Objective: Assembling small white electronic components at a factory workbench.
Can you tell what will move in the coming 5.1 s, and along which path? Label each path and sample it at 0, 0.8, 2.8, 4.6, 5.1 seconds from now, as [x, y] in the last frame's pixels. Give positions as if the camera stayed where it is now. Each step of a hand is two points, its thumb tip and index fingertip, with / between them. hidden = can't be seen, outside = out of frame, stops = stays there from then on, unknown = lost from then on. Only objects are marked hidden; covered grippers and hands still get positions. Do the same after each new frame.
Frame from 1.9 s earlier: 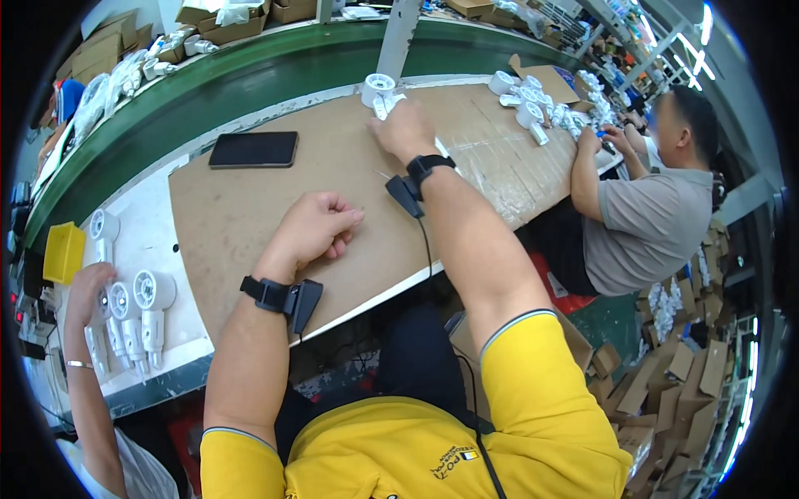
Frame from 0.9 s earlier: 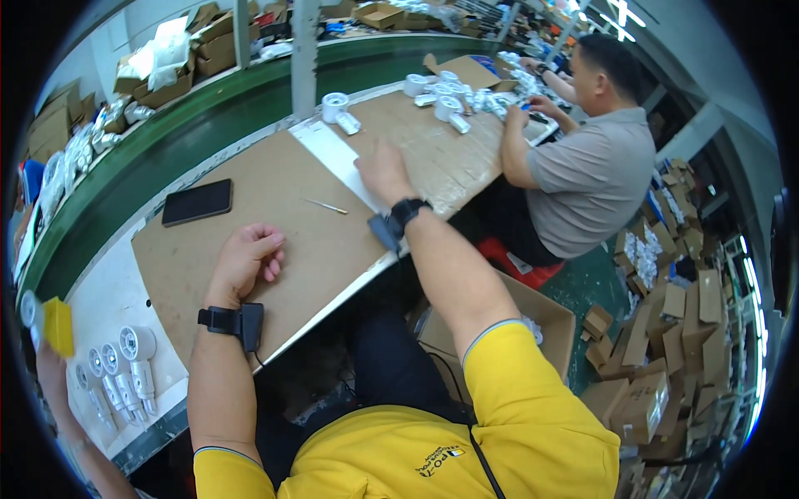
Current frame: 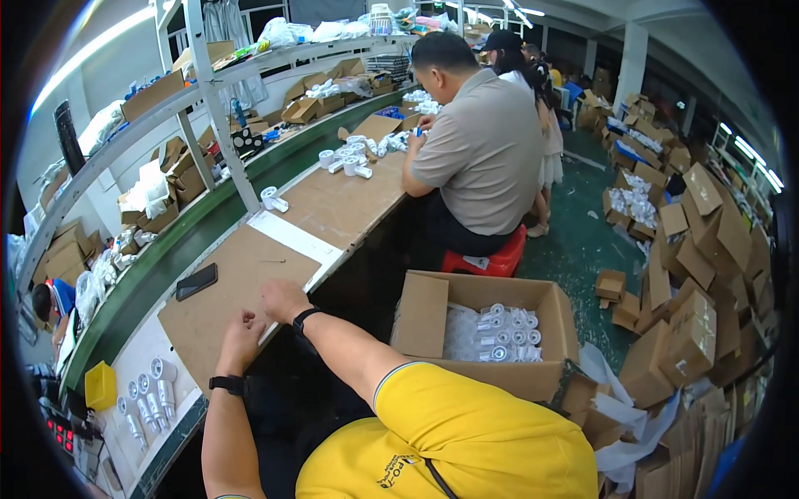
left hand: [260, 323]/[251, 319] [239, 348]/[217, 330] outside/[108, 478] unknown

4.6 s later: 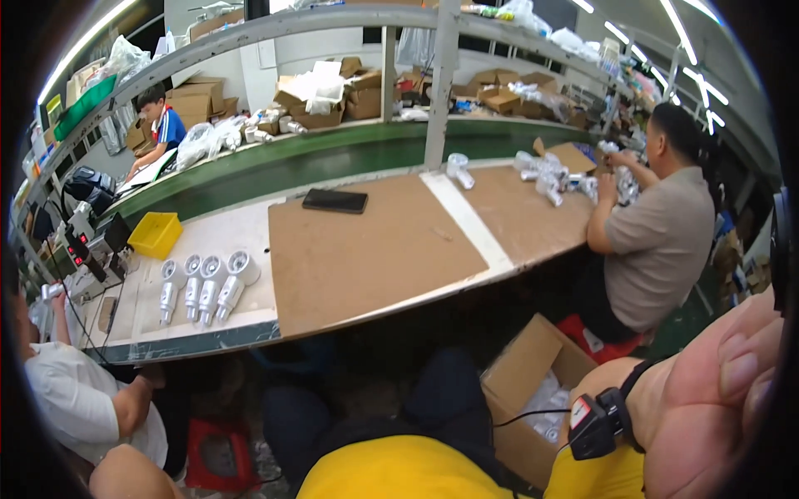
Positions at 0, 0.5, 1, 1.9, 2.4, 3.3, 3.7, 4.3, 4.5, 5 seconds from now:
right hand: [730, 374]/[726, 329] [593, 282]/[593, 268] [455, 280]/[454, 276] [349, 388]/[349, 347] [327, 391]/[344, 332] [429, 262]/[434, 258] [459, 248]/[455, 244] [448, 228]/[441, 233] [443, 188]/[423, 196] [399, 162]/[370, 171]

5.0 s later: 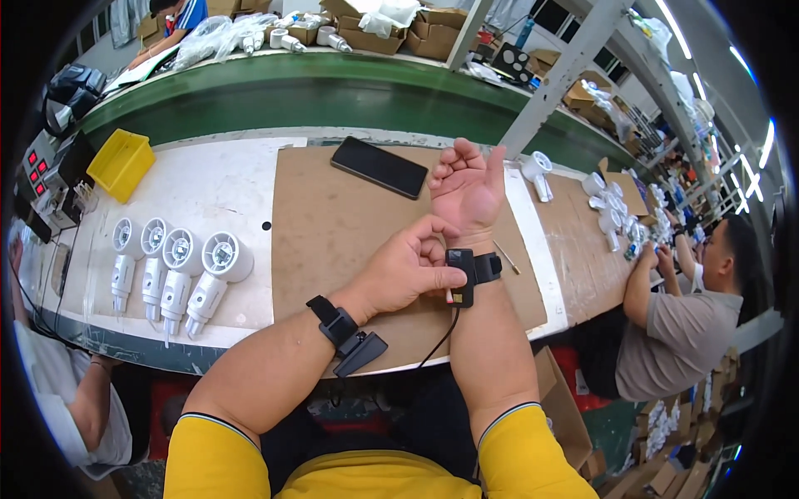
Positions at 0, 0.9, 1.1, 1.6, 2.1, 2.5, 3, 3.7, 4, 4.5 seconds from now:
left hand: [459, 276]/[458, 237] [455, 247]/[441, 279] [450, 247]/[442, 278] [457, 252]/[439, 280] [453, 263]/[439, 284] [450, 268]/[441, 284] [450, 267]/[437, 287] [456, 257]/[437, 283] [462, 276]/[438, 293] [468, 328]/[438, 313]
right hand: [503, 145]/[458, 141] [500, 153]/[446, 150] [502, 154]/[449, 151] [485, 151]/[434, 157] [478, 154]/[427, 162] [475, 153]/[425, 162] [478, 155]/[429, 162] [476, 153]/[425, 160] [479, 159]/[427, 162] [565, 222]/[476, 176]

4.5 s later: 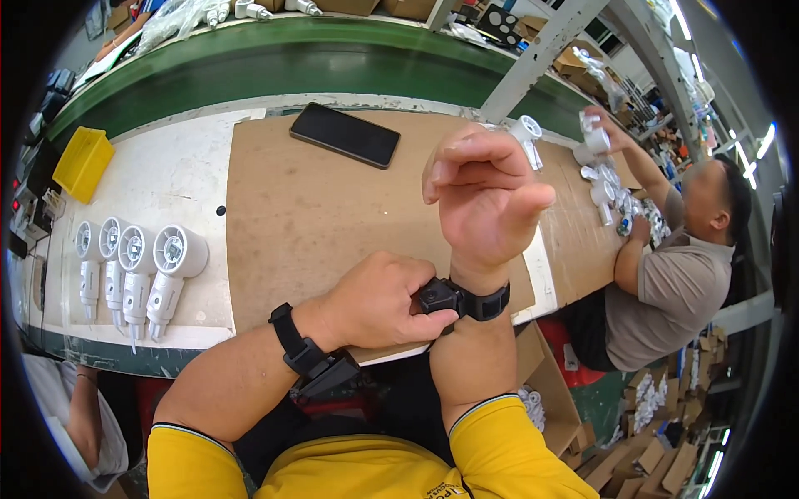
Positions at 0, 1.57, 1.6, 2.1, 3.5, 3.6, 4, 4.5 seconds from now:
white fan handle with blue battery and circuit board: hidden [641, 229] [641, 229] [632, 235] [376, 280] [376, 277] [386, 276] [383, 268]
left hand: [447, 320]/[413, 303] [382, 213]/[380, 237] [380, 213]/[379, 237] [378, 228]/[365, 246] [409, 249]/[429, 231] [407, 239]/[428, 230] [403, 217]/[427, 218] [388, 193]/[417, 187]
right hand: [567, 206]/[453, 145] [583, 226]/[587, 226] [589, 229]/[593, 229] [609, 232]/[613, 232] [449, 186]/[435, 188] [455, 189]/[442, 190] [412, 212]/[410, 211] [403, 210]/[400, 212]

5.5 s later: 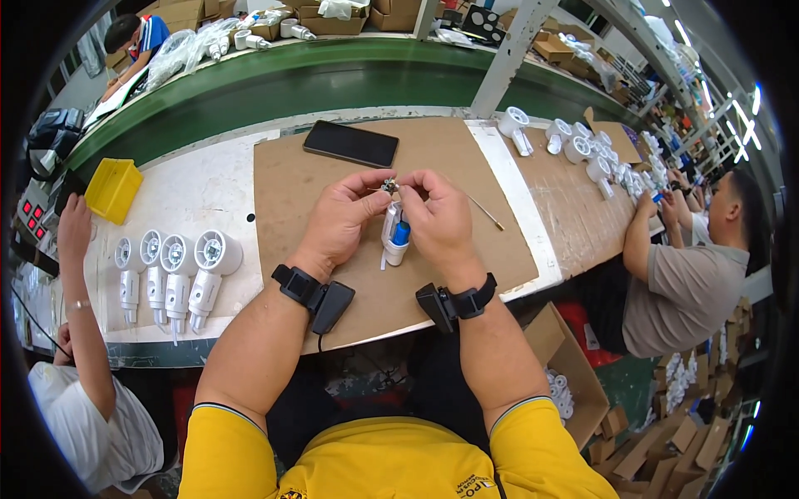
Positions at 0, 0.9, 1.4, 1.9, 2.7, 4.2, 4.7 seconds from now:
white fan housing with round head: [514, 127] [514, 127] [514, 127] [516, 126] [430, 208] [413, 240] [413, 240]
white fan handle with blue battery and circuit board: [396, 231] [404, 237] [416, 235] [414, 236] [407, 257] [359, 246] [362, 251]
left hand: [385, 194]/[392, 173] [390, 203]/[397, 185] [393, 207]/[398, 190] [390, 224]/[394, 201] [390, 233]/[400, 207] [381, 210]/[385, 192] [387, 221]/[388, 194]
right hand: [404, 188]/[404, 186] [410, 192]/[409, 189] [408, 196]/[405, 193] [520, 139]/[531, 137] [431, 239]/[446, 239] [409, 213]/[407, 225] [397, 211]/[398, 222]

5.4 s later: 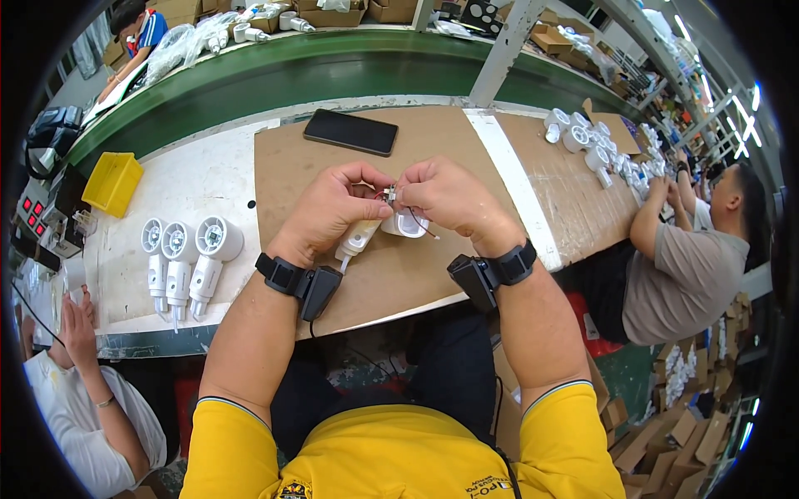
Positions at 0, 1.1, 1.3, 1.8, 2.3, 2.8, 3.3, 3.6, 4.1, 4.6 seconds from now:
white fan housing with round head: [409, 220] [409, 220] [409, 220] [394, 222] [404, 217] [410, 212] [399, 226] [391, 232] [389, 213] [410, 220]
left hand: [390, 211]/[392, 183] [392, 212]/[393, 189] [387, 207]/[388, 184] [387, 213]/[390, 191] [385, 215]/[389, 199] [386, 217]/[391, 200] [385, 218]/[392, 195] [382, 218]/[387, 194] [379, 211]/[380, 183] [380, 213]/[381, 187]
right hand: [401, 196]/[402, 206] [401, 196]/[401, 206] [412, 198]/[407, 198] [396, 266]/[378, 257] [400, 264]/[394, 263] [395, 234]/[395, 232] [408, 206]/[407, 202] [403, 198]/[400, 195] [401, 194]/[403, 189] [397, 194]/[395, 197]

